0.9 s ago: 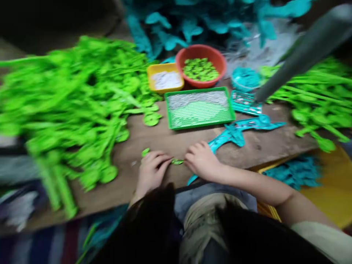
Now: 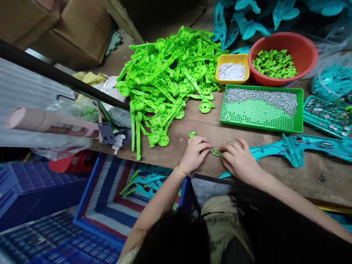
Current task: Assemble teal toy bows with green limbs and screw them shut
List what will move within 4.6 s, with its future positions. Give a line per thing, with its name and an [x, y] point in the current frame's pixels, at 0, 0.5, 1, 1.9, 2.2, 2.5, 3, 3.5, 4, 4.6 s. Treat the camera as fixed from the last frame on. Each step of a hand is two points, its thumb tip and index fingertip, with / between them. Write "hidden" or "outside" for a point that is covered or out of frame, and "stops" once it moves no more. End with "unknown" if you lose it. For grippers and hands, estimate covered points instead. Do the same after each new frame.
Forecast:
left hand: [211, 148]/[212, 149] [214, 154]/[216, 153] [213, 154]/[217, 153] [213, 153]/[218, 152] [213, 152]/[217, 151] [213, 151]/[216, 150] [212, 153]/[216, 151] [213, 155]/[217, 151] [212, 152]/[219, 148] [214, 152]/[220, 150]
right hand: [223, 157]/[222, 158] [223, 155]/[224, 155] [218, 150]/[219, 153] [223, 155]/[223, 155] [222, 153]/[222, 151] [219, 152]/[220, 153] [218, 149]/[220, 154] [219, 154]/[219, 152] [230, 158]/[227, 151] [228, 153]/[227, 150]

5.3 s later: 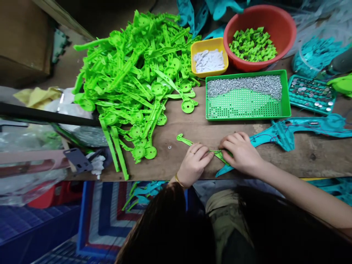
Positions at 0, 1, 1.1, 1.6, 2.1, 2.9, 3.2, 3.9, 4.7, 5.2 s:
green bow limb half (inner side up): [212, 151] [208, 151] [209, 151] [209, 150] [209, 150] [210, 150] [207, 151] stops
left hand: [207, 157]/[215, 155] [206, 155]/[210, 151] [207, 155]/[210, 151] [207, 154]/[211, 151] [208, 154]/[211, 151] [208, 155]/[212, 151] [206, 157]/[208, 152] [202, 150]/[205, 148] stops
right hand: [222, 150]/[221, 150] [266, 131]/[265, 129] [264, 136]/[262, 134] [243, 147]/[246, 145] [245, 147]/[246, 144] [237, 156]/[233, 143] [214, 156]/[210, 151] [209, 150]/[211, 152] [210, 153]/[211, 154] [209, 151]/[212, 150]

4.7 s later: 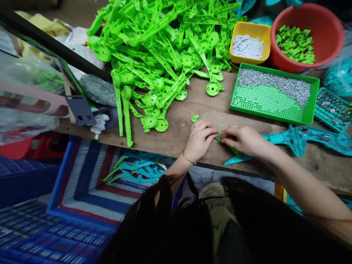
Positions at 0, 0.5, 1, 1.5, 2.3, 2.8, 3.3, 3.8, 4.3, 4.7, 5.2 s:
green bow limb half (inner side up): [217, 137] [218, 138] [218, 139] [218, 138] [225, 139] [224, 140] [226, 139] [228, 135] stops
left hand: [219, 134]/[219, 134] [218, 134]/[219, 134] [218, 134]/[218, 135] [218, 134]/[218, 135] [221, 150]/[229, 143] [222, 151]/[228, 145] [223, 149]/[228, 145] [245, 153]/[245, 143] [256, 157]/[254, 142] stops
right hand: [224, 140]/[223, 141] [223, 137]/[224, 138] [224, 138]/[223, 138] [222, 139]/[224, 138] [238, 142]/[238, 143] [249, 138]/[249, 142] [255, 140]/[251, 140] [254, 139]/[252, 141] [262, 138]/[262, 141] [264, 140]/[264, 143] [262, 136]/[261, 139]

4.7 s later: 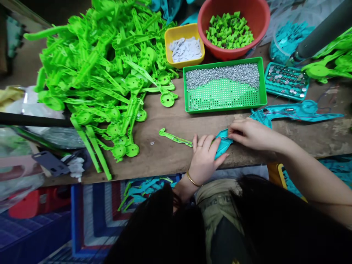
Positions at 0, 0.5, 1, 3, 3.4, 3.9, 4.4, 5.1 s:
green bow limb half (inner side up): [191, 144] [191, 143] [193, 145] [193, 145] [193, 145] [190, 142] [188, 143] [181, 144]
translucent curved blade insert: hidden hidden hidden hidden [301, 135] [175, 148] [167, 142] [166, 143]
left hand: [227, 153]/[222, 139] [227, 153]/[222, 139] [199, 149]/[198, 139] unknown

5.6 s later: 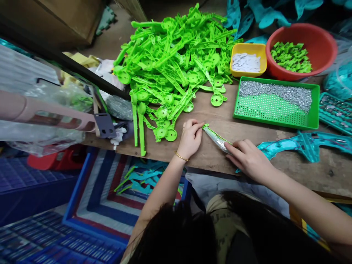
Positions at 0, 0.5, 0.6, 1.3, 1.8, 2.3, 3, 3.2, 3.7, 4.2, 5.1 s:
green bow limb half (inner side up): [222, 139] [230, 140] [230, 139] [243, 143] [243, 143] [231, 146] [233, 148] [232, 146] [234, 147] [235, 149] [236, 150]
green bow limb cover half: [210, 78] [210, 78] [210, 78] [209, 81] [221, 110] [229, 143] [232, 145] [231, 145] [233, 145] [235, 147] [236, 148]
translucent curved blade insert: [218, 142] [228, 145] [227, 144] [240, 148] [240, 148] [229, 149] [231, 149] [230, 149] [231, 149] [233, 152] [234, 153]
left hand: [200, 129]/[205, 125] [208, 129]/[205, 126] [208, 129]/[205, 126] [216, 100]/[216, 100] [242, 134]/[236, 130] [201, 124]/[202, 126] [207, 126]/[205, 127] [210, 127]/[205, 127] [211, 127]/[205, 127] [211, 131]/[206, 130] [214, 128]/[210, 129]
right hand: [229, 157]/[224, 145] [241, 157]/[241, 141] [241, 157]/[242, 142] [252, 144]/[250, 133] [258, 140]/[241, 124] [243, 158]/[241, 143] [247, 161]/[244, 146] [246, 160]/[243, 145] [248, 162]/[244, 147] [250, 165]/[246, 150] [251, 165]/[247, 151]

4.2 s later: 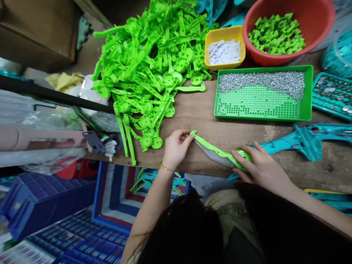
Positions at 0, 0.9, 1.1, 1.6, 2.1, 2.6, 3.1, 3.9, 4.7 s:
green bow limb half (inner side up): [219, 153] [219, 155] [219, 155] [219, 155] [220, 157] [214, 153] [210, 152] [211, 155] [203, 159]
green bow limb cover half: [219, 151] [219, 152] [219, 153] [219, 154] [220, 156] [217, 150] [212, 148] [212, 152] [205, 155]
translucent curved blade insert: [216, 157] [215, 159] [215, 159] [216, 160] [217, 162] [208, 157] [200, 152] [202, 156] hidden
left hand: [194, 135]/[191, 134] [192, 135]/[192, 134] [194, 135]/[198, 135] [200, 137]/[197, 136] [200, 139]/[195, 136] [217, 152]/[209, 146] [192, 141]/[189, 139] [216, 160]/[210, 148] [206, 161]/[203, 154]
right hand: [235, 168]/[231, 153] [238, 167]/[233, 153] [238, 168]/[233, 153] [237, 169]/[233, 155] [228, 161]/[231, 154] [217, 158]/[227, 156] [206, 156]/[211, 152] [222, 160]/[223, 157] [209, 159]/[211, 160]

